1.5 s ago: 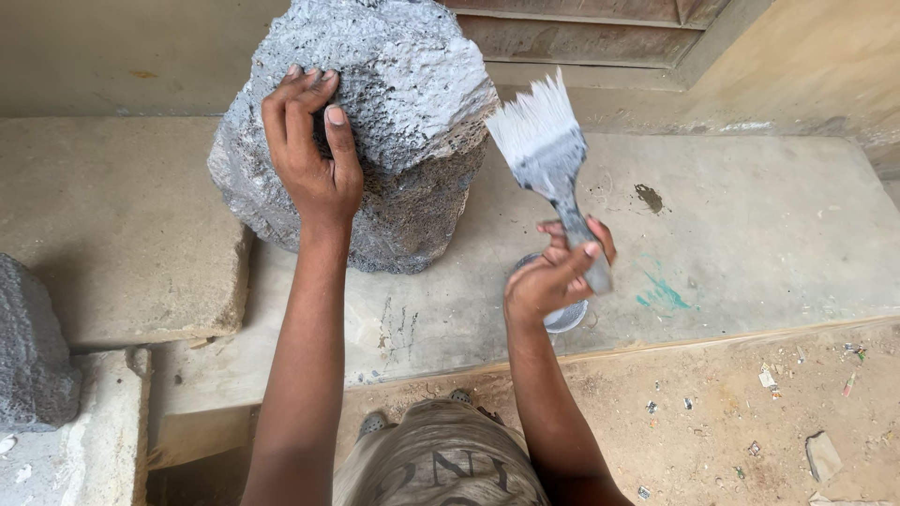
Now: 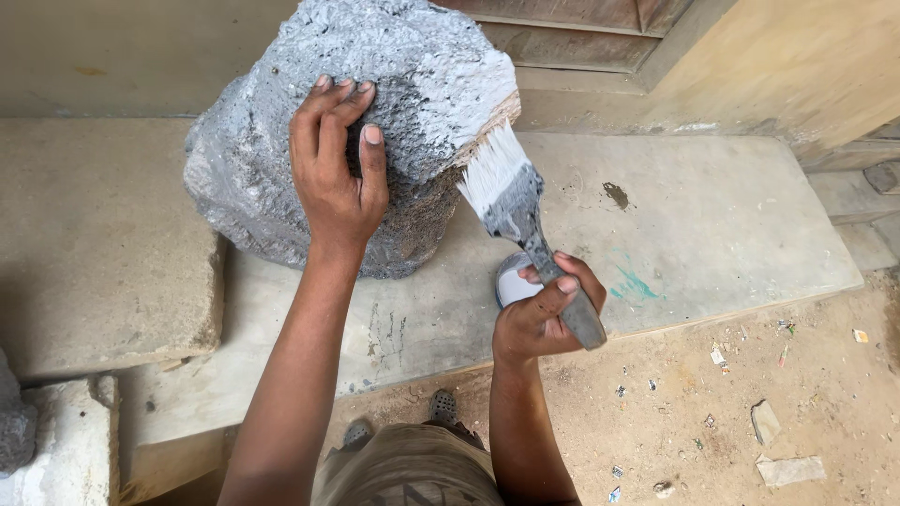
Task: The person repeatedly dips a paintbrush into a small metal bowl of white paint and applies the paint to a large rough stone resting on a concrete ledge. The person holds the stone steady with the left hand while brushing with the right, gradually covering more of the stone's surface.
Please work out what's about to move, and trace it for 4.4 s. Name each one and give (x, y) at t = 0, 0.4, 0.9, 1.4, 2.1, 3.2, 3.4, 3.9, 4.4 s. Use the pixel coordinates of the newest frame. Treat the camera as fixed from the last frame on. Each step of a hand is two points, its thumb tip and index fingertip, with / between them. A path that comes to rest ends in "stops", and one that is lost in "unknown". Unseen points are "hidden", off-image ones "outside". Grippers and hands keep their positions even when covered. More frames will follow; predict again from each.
wide paintbrush with grey handle: (525, 228) (490, 229) (480, 236) (449, 209) (432, 198) (454, 201) (464, 199) (451, 207) (463, 204)
left hand: (373, 126)/(369, 98) (369, 119)/(366, 89) (351, 107)/(352, 73) (336, 108)/(338, 69) (326, 99)/(326, 60) (303, 106)/(293, 64) (304, 109)/(300, 68) (316, 105)/(309, 66) (321, 111)/(319, 73)
right hand: (560, 267)/(556, 249) (531, 275)/(526, 257) (531, 269)/(516, 258) (487, 248)/(473, 240) (492, 227)/(472, 216) (502, 203)/(480, 199) (491, 206)/(475, 199) (461, 218)/(457, 205) (503, 220)/(486, 211)

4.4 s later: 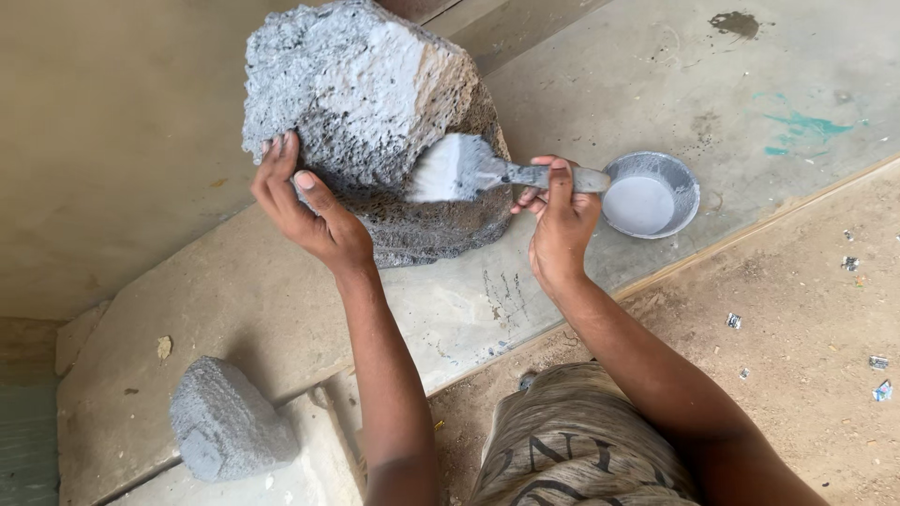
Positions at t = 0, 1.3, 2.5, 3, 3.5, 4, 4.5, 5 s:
wide paintbrush with grey handle: (495, 171) (483, 177) (487, 186) (538, 137) (500, 176) (513, 164) (508, 175) (502, 173)
left hand: (302, 176)/(297, 139) (301, 177)/(303, 131) (291, 186)/(293, 146) (287, 191)/(289, 150) (292, 183)/(291, 144) (317, 158)/(321, 121) (331, 161)/(330, 120) (311, 182)/(307, 144)
right hand: (543, 168)/(522, 166) (506, 221)/(493, 208) (514, 231)/(494, 227) (593, 143)/(581, 132) (539, 187)/(531, 174) (534, 189)/(531, 171) (530, 196)/(533, 177) (542, 177)/(530, 170)

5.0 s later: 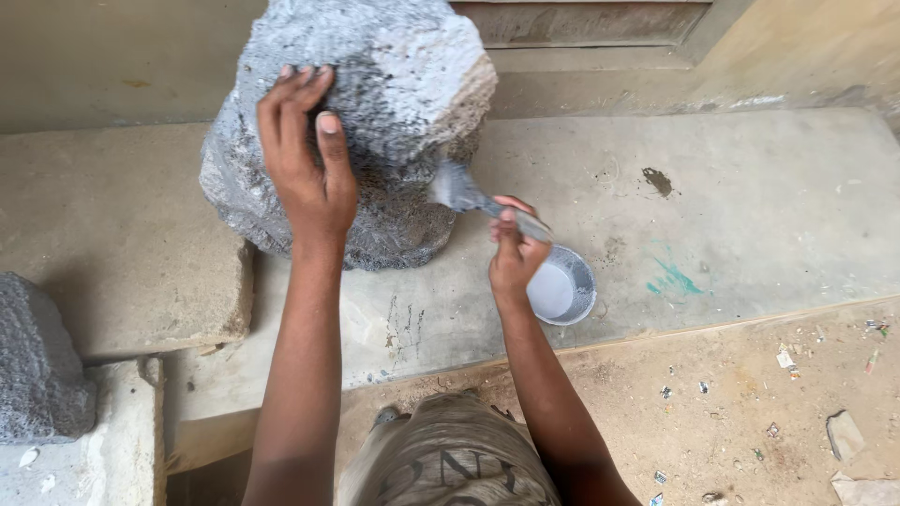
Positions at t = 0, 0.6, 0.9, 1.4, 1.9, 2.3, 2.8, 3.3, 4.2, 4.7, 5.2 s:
wide paintbrush with grey handle: (478, 198) (514, 177) (498, 163) (517, 159) (537, 169) (522, 177) (500, 195) (486, 167) (502, 160) (504, 169) (499, 201)
left hand: (325, 116)/(330, 79) (291, 133)/(277, 92) (291, 135)/(277, 95) (314, 138)/(309, 94) (321, 141)/(312, 91) (286, 155)/(265, 109) (263, 151)/(242, 105) (265, 157)/(246, 111) (278, 158)/(265, 114) (286, 160)/(275, 115) (290, 164)/(277, 115)
right hand: (511, 217)/(502, 207) (553, 210)/(544, 196) (545, 170)/(526, 164) (566, 163)/(549, 161) (576, 194)/(562, 184) (558, 198)/(545, 191) (529, 194)/(516, 194) (518, 195)/(508, 181) (534, 194)/(528, 181) (536, 194)/(529, 183) (525, 209)/(519, 201)

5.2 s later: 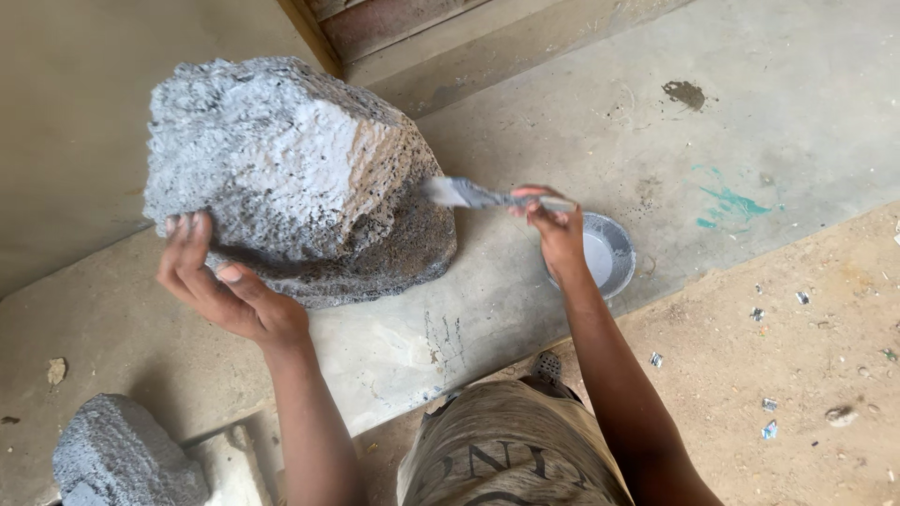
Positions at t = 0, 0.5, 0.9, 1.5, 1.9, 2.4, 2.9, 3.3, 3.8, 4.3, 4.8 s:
wide paintbrush with grey handle: (491, 198) (468, 218) (474, 184) (522, 162) (498, 164) (497, 170) (467, 180) (489, 166) (469, 195) (487, 190) (492, 160)
left hand: (228, 276)/(209, 222) (233, 261)/(218, 206) (240, 248)/(233, 192) (256, 240)/(245, 187) (248, 246)/(228, 193) (233, 242)/(213, 194) (239, 242)/(210, 197) (246, 242)/(220, 196) (257, 228)/(238, 179) (261, 230)/(241, 179) (254, 231)/(239, 180)
right hand: (521, 199)/(514, 192) (498, 223)/(494, 212) (513, 200)/(504, 190) (567, 176)/(545, 171) (562, 171)/(540, 168) (530, 174)/(516, 171) (523, 182)/(510, 176) (537, 182)/(520, 178) (515, 190)/(501, 186) (529, 186)/(513, 181) (535, 171)/(517, 166)

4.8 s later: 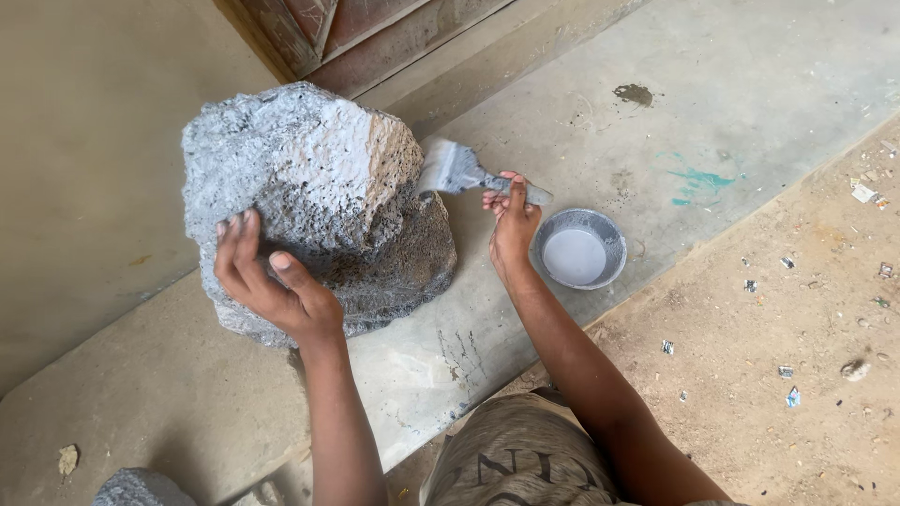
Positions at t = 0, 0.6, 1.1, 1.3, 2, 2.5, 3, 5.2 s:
wide paintbrush with grey handle: (477, 176) (474, 180) (475, 190) (452, 256) (477, 216) (460, 202) (463, 192) (640, 291)
left hand: (275, 259)/(254, 218) (268, 267)/(246, 225) (266, 273)/(244, 231) (266, 275)/(245, 234) (273, 272)/(252, 228) (283, 261)/(263, 222) (293, 253)/(279, 212) unknown
right hand: (517, 179)/(500, 177) (513, 186)/(496, 184) (509, 194)/(494, 191) (489, 230)/(478, 237) (495, 212)/(486, 209) (462, 187)/(460, 189) (481, 172)/(475, 179) (668, 288)/(656, 285)

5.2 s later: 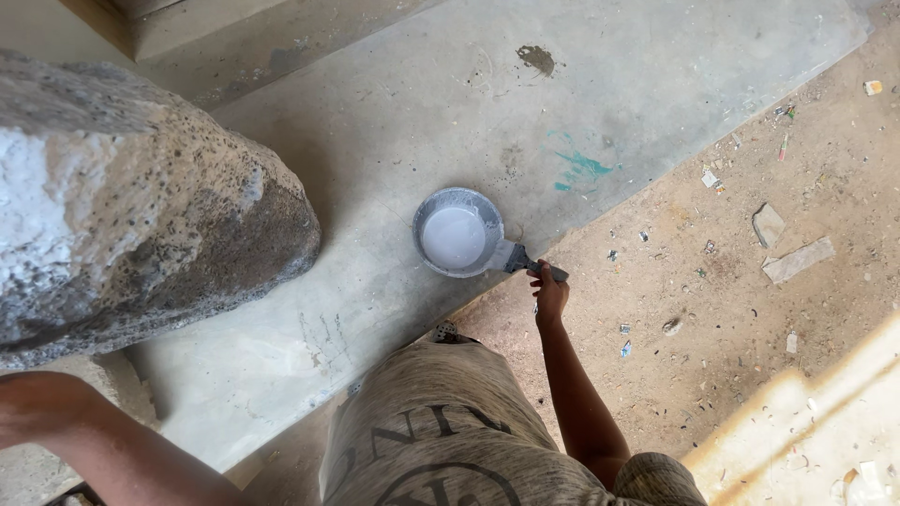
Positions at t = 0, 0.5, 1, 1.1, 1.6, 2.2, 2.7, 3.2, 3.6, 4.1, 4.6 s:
wide paintbrush with grey handle: (522, 260) (476, 274) (493, 269) (506, 253) (415, 158) (355, 154) (325, 195) (317, 202) (330, 177) (298, 183) (297, 177)
right hand: (547, 260)/(537, 255) (479, 286)/(469, 270) (500, 283)/(494, 268) (519, 265)/(517, 250) (479, 168)/(453, 159) (397, 167)/(378, 157) (391, 198)/(372, 192) (364, 200)/(344, 197) (370, 175)/(356, 177) (340, 165)/(324, 168) (366, 188)/(348, 186)

